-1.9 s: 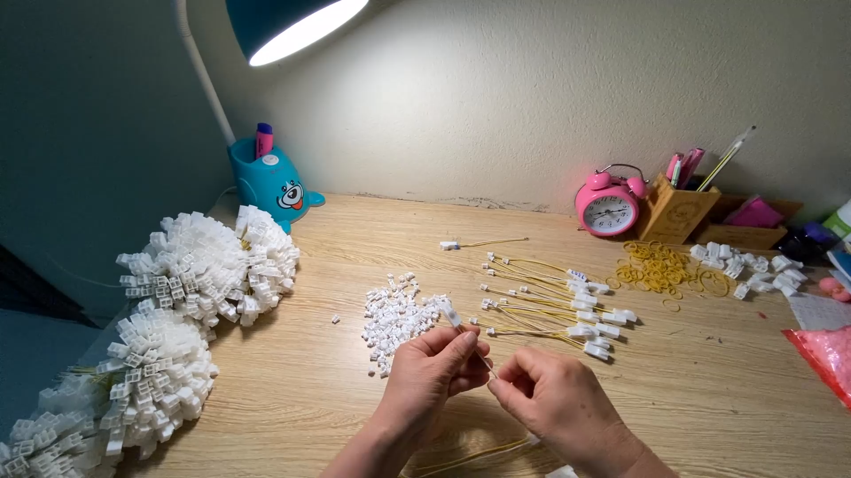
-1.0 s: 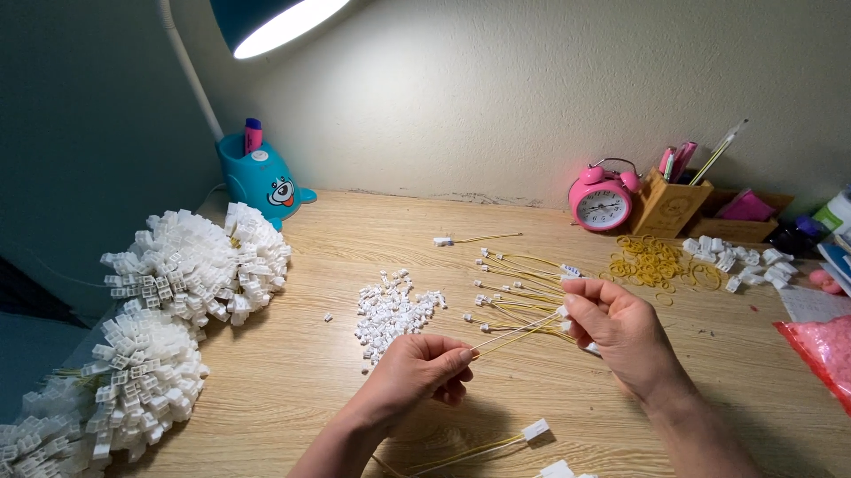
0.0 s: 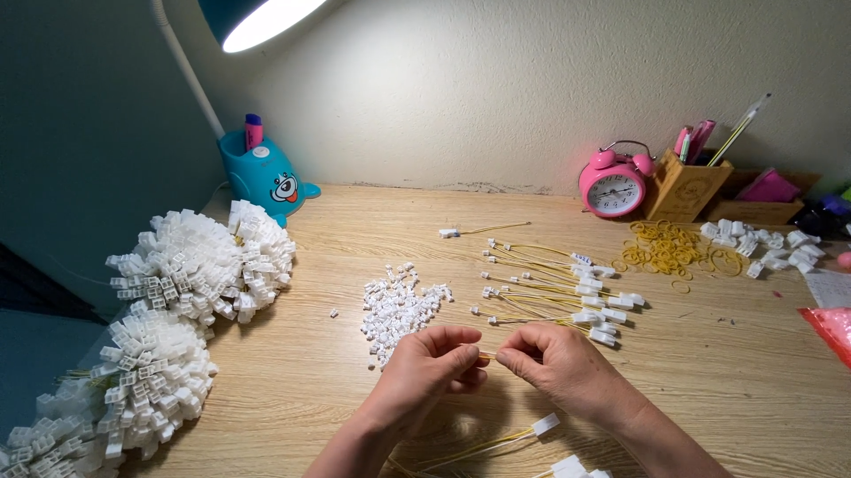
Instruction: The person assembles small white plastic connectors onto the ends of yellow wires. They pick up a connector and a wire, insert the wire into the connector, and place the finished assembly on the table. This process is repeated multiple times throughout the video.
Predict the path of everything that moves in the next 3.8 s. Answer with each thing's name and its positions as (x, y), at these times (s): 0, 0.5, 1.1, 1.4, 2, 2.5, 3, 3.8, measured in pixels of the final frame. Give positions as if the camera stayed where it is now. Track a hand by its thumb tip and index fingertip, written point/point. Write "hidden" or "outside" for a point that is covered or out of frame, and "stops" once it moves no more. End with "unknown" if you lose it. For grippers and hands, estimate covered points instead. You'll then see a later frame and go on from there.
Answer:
yellow and white wire pair with plug: (489, 357) (496, 347) (497, 344) (502, 343) (540, 353) stops
left hand: (477, 348)/(478, 339) (443, 295)/(448, 282) (446, 294)/(447, 300) (463, 310)/(466, 311) (474, 342)/(474, 335) (478, 351)/(479, 344) stops
right hand: (497, 356)/(503, 368) (498, 343)/(505, 356) (500, 341)/(507, 355) (504, 339)/(507, 351) (506, 349)/(511, 360) (509, 352)/(514, 364) stops

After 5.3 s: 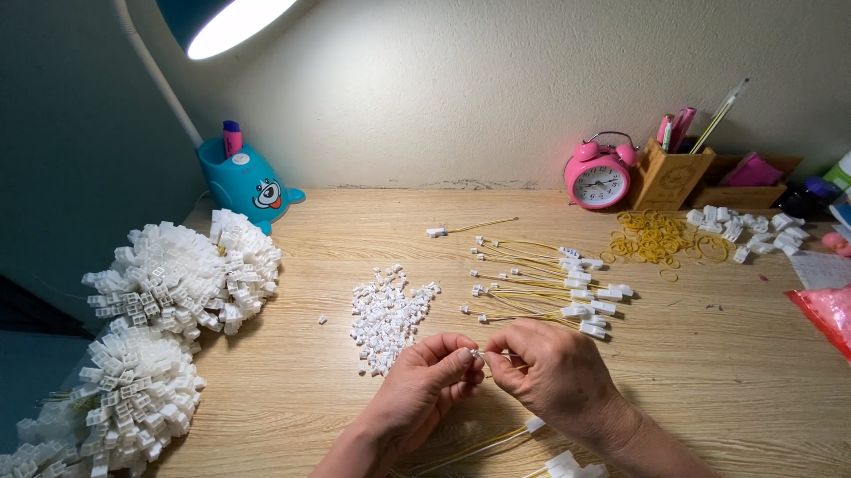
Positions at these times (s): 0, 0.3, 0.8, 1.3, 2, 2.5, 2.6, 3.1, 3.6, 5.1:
yellow and white wire pair with plug: (511, 358) (513, 359) (511, 357) (495, 357) (503, 347) (504, 347) (504, 347) (488, 349) stops
left hand: (473, 352)/(473, 353) (476, 354)/(475, 354) (474, 351)/(472, 352) (466, 347)/(468, 345) (468, 349)/(469, 346) (468, 348)/(468, 344) (468, 349)/(468, 345) (467, 349)/(465, 342) (470, 352)/(464, 338) (471, 353)/(470, 345)

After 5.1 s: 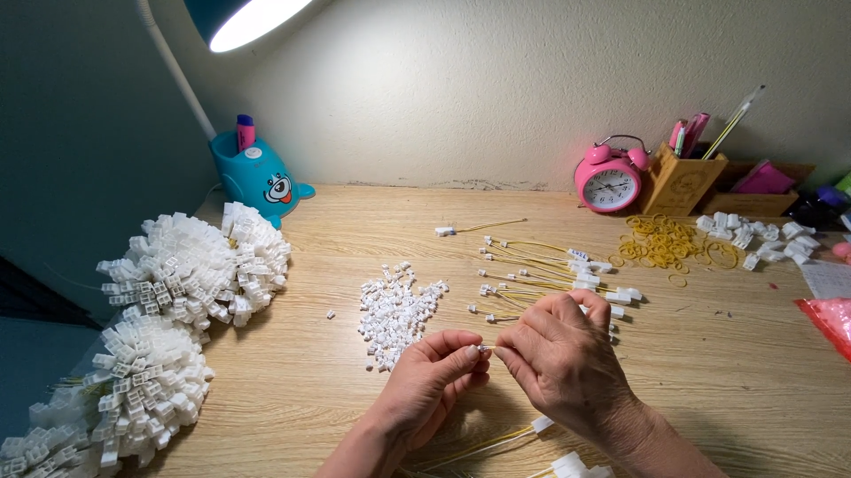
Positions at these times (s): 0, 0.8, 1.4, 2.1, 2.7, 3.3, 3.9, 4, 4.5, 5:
yellow and white wire pair with plug: (495, 349) (491, 348) (499, 350) (500, 351) (502, 352) (501, 359) (513, 336) (530, 322) (537, 325) (537, 325)
yellow and white wire pair with plug: (492, 446) (492, 446) (492, 446) (492, 446) (492, 446) (492, 446) (492, 446) (492, 446) (494, 431) (530, 359)
small white plastic connector: (480, 348) (477, 345) (480, 345) (480, 349) (483, 353) (487, 359) (481, 333) (494, 320) (478, 332) (478, 332)
left hand: (478, 351)/(477, 343) (472, 346)/(474, 339) (475, 349)/(477, 338) (480, 352)/(475, 337) (481, 356)/(481, 349) (486, 361)/(485, 355) (472, 341)/(469, 320) (469, 340)/(461, 309) (471, 344)/(476, 325) (485, 355)/(487, 344)
right hand: (495, 346)/(504, 351) (488, 349)/(495, 357) (502, 354)/(506, 363) (502, 354)/(507, 363) (502, 356)/(509, 361) (496, 356)/(505, 365) (517, 337)/(522, 336) (534, 331)/(537, 293) (556, 419)/(555, 412) (577, 359)/(589, 373)

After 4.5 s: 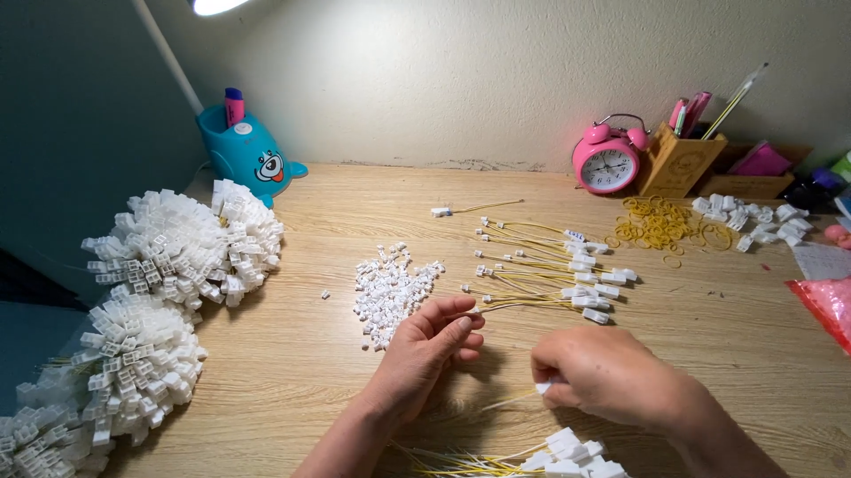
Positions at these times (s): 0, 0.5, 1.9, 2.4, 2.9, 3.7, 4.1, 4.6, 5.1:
yellow and white wire pair with plug: (492, 406) (529, 335) (491, 346) (487, 340) (485, 344) (492, 339) (496, 337) stops
left hand: (468, 323)/(474, 304) (482, 334)/(484, 324) (488, 345)/(484, 353) (442, 306)/(445, 299) (439, 331)/(425, 330) (473, 330)/(468, 326) stops
right hand: (551, 397)/(551, 390) (574, 338)/(585, 351) (498, 346)/(497, 358) (491, 338)/(499, 348) (486, 341)/(499, 354) (491, 341)/(498, 348) (494, 338)/(499, 345) stops

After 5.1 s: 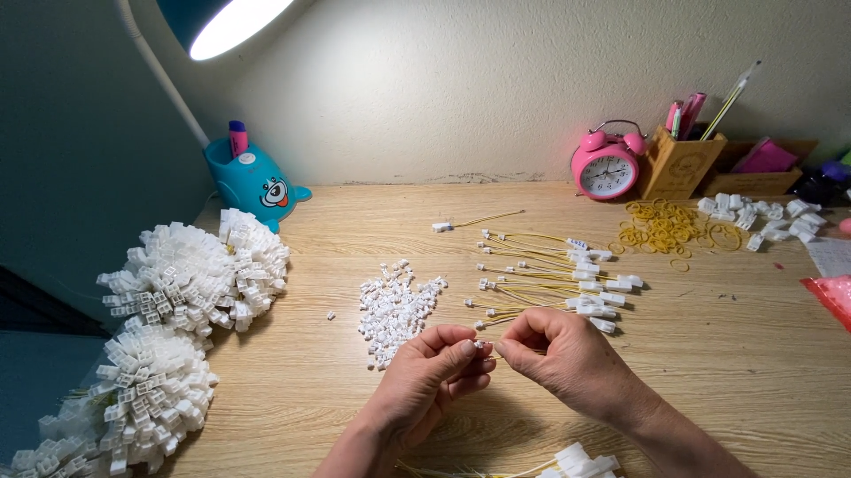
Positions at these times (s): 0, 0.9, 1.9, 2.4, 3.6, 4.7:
yellow and white wire pair with plug: (497, 348) (527, 354) (521, 356) (501, 349) stops
right hand: (498, 348)/(506, 358) (505, 356)/(509, 365) (496, 356)/(495, 361) (487, 356)/(485, 357) (497, 345)/(501, 349) (495, 345)/(498, 352)

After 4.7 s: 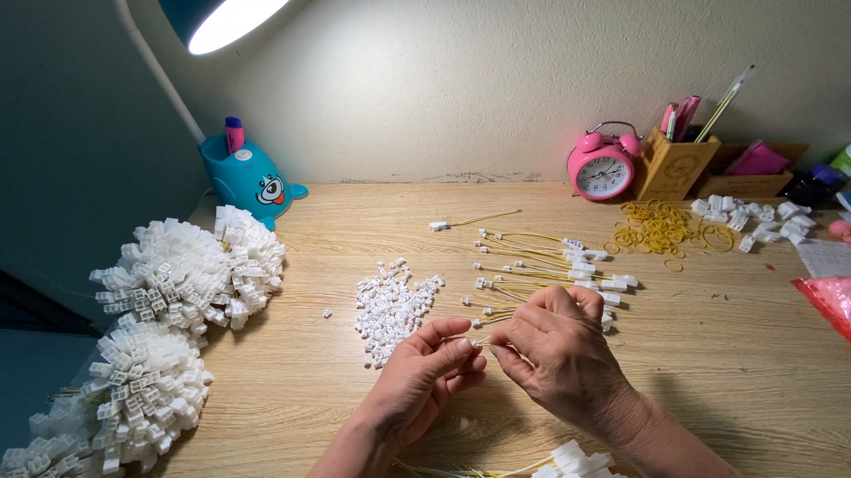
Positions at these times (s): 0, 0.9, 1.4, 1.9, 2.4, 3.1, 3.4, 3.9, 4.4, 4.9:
yellow and white wire pair with plug: (503, 344) (491, 344) (509, 333) (538, 282) hidden hidden hidden hidden hidden hidden
yellow and white wire pair with plug: hidden hidden hidden hidden outside (507, 395) (517, 381) (548, 301) (526, 310) (525, 318)
small white plastic connector: (476, 343) (478, 345) (474, 323) hidden hidden hidden hidden hidden hidden hidden
left hand: (469, 346)/(465, 327) (472, 346)/(467, 328) (457, 331)/(451, 314) (473, 345)/(475, 334) (475, 353)/(480, 339) (454, 335)/(502, 354) (518, 395)/(523, 408) (483, 371)/(491, 330) (447, 322)/(459, 314) (464, 338)/(469, 329)
right hand: (493, 343)/(496, 350) (484, 347)/(490, 351) (511, 340)/(511, 331) (527, 293)/(526, 289) outside/(533, 473) (547, 366)/(537, 350) (542, 365)/(532, 352) (643, 295)/(626, 269) (597, 310)/(587, 288) (590, 318)/(580, 297)

